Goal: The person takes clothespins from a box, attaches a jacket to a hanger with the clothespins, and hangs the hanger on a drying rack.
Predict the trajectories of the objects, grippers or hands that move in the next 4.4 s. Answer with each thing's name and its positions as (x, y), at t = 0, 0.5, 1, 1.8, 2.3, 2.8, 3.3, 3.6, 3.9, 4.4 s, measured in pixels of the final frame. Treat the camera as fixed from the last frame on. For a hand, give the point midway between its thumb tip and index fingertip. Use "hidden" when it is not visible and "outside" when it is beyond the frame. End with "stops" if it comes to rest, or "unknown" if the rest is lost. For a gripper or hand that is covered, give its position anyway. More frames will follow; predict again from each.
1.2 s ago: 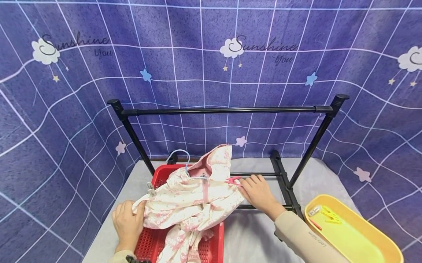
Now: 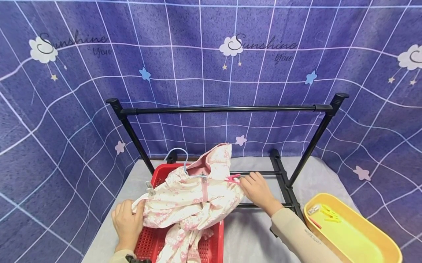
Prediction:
left hand: (134, 204) (134, 204) (134, 203) (135, 196) (138, 196) (140, 194) (150, 200) (158, 204) (165, 208) (177, 215)

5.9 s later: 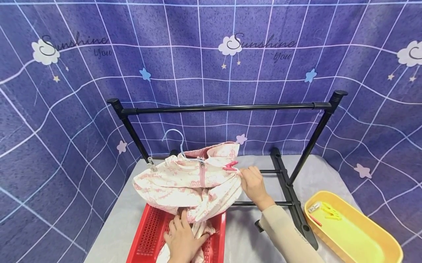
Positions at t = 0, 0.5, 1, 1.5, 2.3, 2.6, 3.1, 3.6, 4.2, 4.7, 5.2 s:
pink and white floral jacket pinned to a blue hanger: (192, 186) (192, 186) (192, 186) (192, 186) (192, 184) (193, 183) (196, 182) (197, 181) (198, 181) (200, 180) (204, 177)
left hand: (192, 223) (192, 223) (190, 222) (189, 223) (188, 220) (188, 219) (190, 216) (193, 215) (196, 215) (199, 212) (206, 207)
right hand: (235, 172) (234, 172) (234, 172) (234, 172) (236, 172) (237, 171) (240, 170) (241, 169) (242, 169) (244, 169) (250, 168)

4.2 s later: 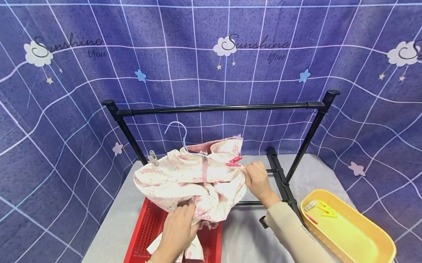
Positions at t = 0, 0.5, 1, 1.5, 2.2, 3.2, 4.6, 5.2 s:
pink and white floral jacket pinned to a blue hanger: (194, 181) (196, 180) (201, 178) (211, 176) (222, 174) (237, 172) (258, 174) (262, 174)
left hand: (193, 215) (196, 212) (203, 208) (214, 204) (227, 202) (246, 201) (262, 202) (260, 201)
right hand: (238, 168) (240, 169) (246, 167) (256, 167) (268, 165) (286, 165) (306, 173) (308, 178)

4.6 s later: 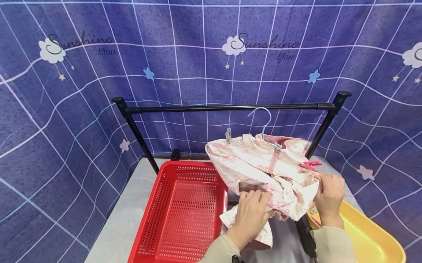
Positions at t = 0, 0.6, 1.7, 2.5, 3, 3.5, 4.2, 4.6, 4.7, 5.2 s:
pink and white floral jacket pinned to a blue hanger: (264, 175) (269, 175) (268, 181) (268, 182) (268, 184) (269, 185) stops
left hand: (268, 203) (266, 201) (259, 205) (251, 207) (251, 209) (253, 206) (235, 185) (218, 176) (216, 174) (203, 169)
right hand: (314, 175) (317, 180) (309, 187) (307, 189) (306, 191) (309, 193) (309, 193) (309, 193) stops

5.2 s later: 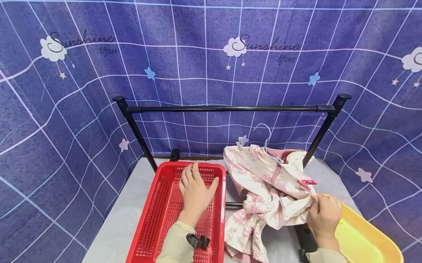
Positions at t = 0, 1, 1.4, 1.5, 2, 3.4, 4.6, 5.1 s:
left hand: (203, 170) (183, 169) (176, 167) (174, 167) (163, 167) (146, 157) (144, 146) (144, 142)
right hand: (312, 196) (315, 199) (316, 201) (317, 201) (320, 202) (325, 205) (332, 205) (333, 205)

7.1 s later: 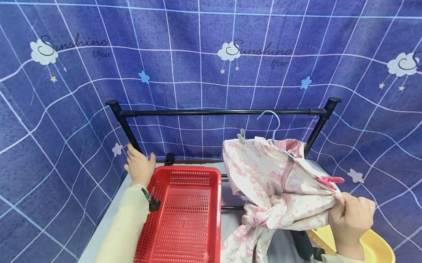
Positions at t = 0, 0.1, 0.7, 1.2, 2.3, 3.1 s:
pink and white floral jacket pinned to a blue hanger: (277, 188) (277, 187) (278, 183) (278, 180) (278, 175) (278, 174)
right hand: (339, 198) (339, 197) (341, 191) (340, 187) (336, 181) (335, 180)

